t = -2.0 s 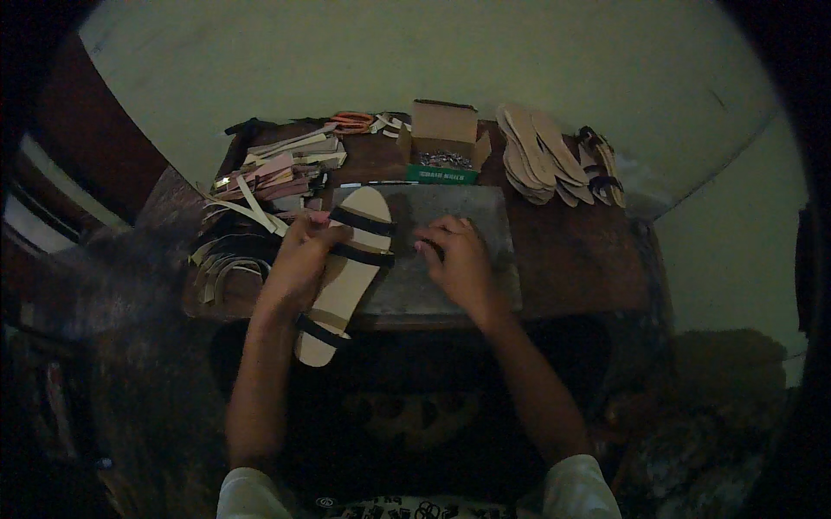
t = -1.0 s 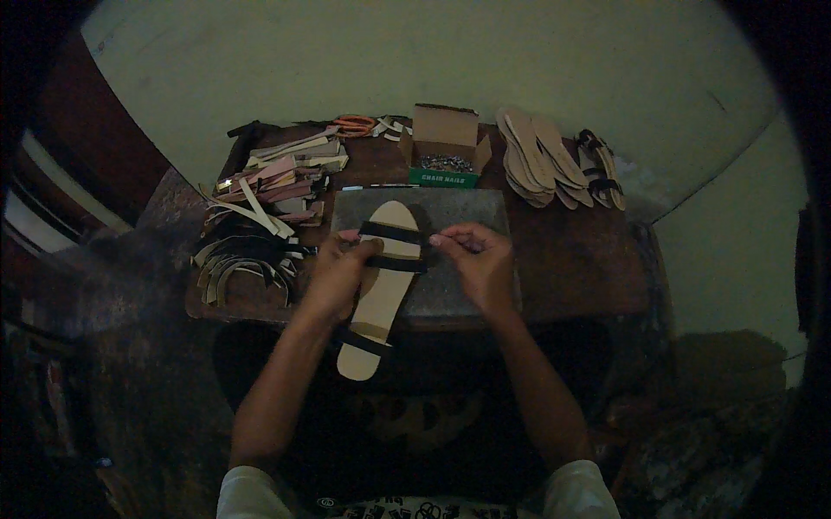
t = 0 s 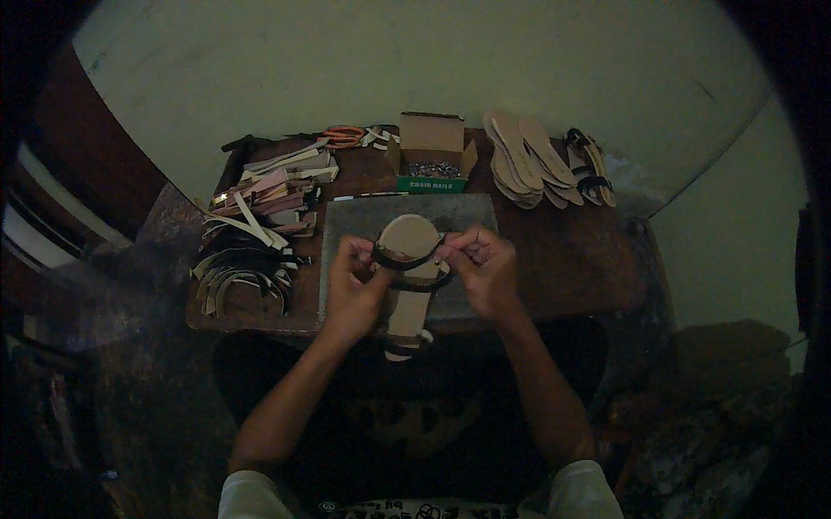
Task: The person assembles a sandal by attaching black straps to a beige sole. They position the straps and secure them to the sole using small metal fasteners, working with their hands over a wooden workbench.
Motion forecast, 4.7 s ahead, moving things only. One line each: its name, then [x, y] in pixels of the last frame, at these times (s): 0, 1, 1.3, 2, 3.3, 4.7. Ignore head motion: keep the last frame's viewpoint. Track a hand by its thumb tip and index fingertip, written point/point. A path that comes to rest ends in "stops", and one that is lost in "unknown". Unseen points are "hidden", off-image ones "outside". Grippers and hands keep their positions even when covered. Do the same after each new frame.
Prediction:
beige sandal with black straps: [409, 280] [416, 307] [416, 292] [419, 299] [404, 288] [418, 310]
small metal tack: [441, 237] [420, 274] [427, 249] [424, 250] [404, 280] [417, 273]
left hand: [394, 266]/[374, 248] [398, 292]/[410, 266] [375, 268]/[385, 246] [384, 277]/[394, 257] [371, 256]/[369, 242] [397, 265]/[393, 261]
right hand: [439, 253]/[447, 249] [426, 281]/[431, 275] [436, 261]/[441, 250] [434, 261]/[434, 249] [417, 284]/[415, 277] [420, 298]/[422, 290]

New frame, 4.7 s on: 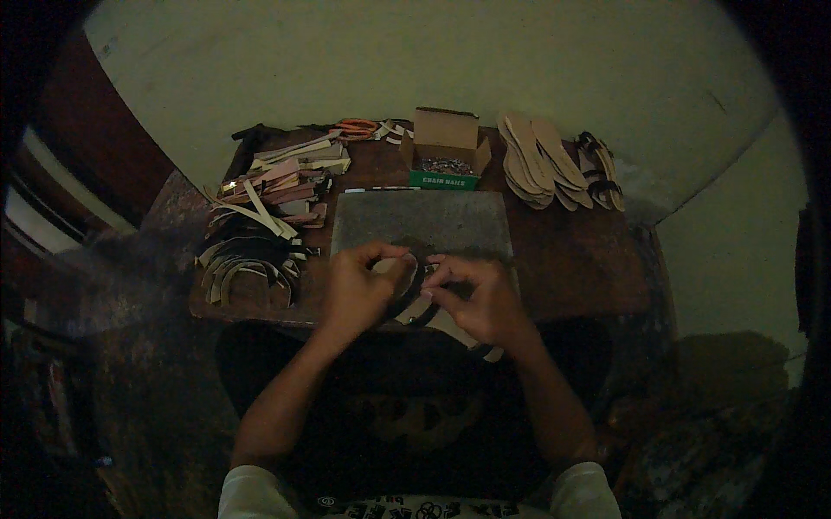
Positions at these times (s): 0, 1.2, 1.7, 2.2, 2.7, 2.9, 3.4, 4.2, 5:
beige sandal with black straps: [426, 306] [424, 300] [426, 300] [427, 301] [428, 301] [429, 303] [428, 301] [436, 304] [415, 266]
left hand: [407, 260]/[403, 256] [413, 277]/[415, 250] [413, 281]/[415, 251] [414, 283]/[416, 252] [415, 280]/[417, 251] [416, 282]/[417, 253] [416, 284]/[417, 255] [420, 288]/[420, 269] [372, 238]/[370, 229]
right hand: [429, 295]/[431, 286] [437, 285]/[436, 272] [436, 282]/[434, 258] [435, 281]/[433, 260] [433, 278]/[436, 263] [433, 278]/[436, 262] [432, 282]/[425, 255] [438, 276]/[433, 262] [457, 253]/[458, 226]

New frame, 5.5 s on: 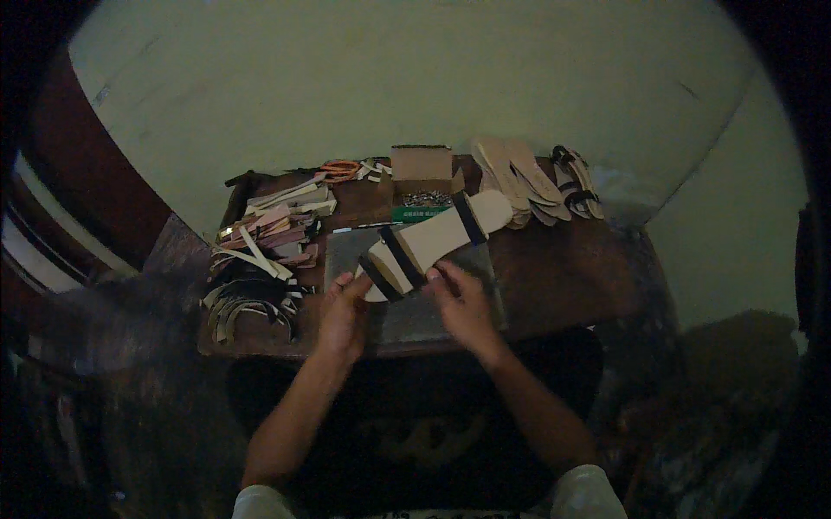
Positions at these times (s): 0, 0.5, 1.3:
beige sandal with black straps: [431, 241] [463, 233] [531, 221]
left hand: [364, 275]/[359, 270] [414, 297]/[420, 289] [499, 289]/[495, 263]
right hand: [428, 276]/[431, 267] [469, 255]/[469, 227] [519, 229]/[535, 216]

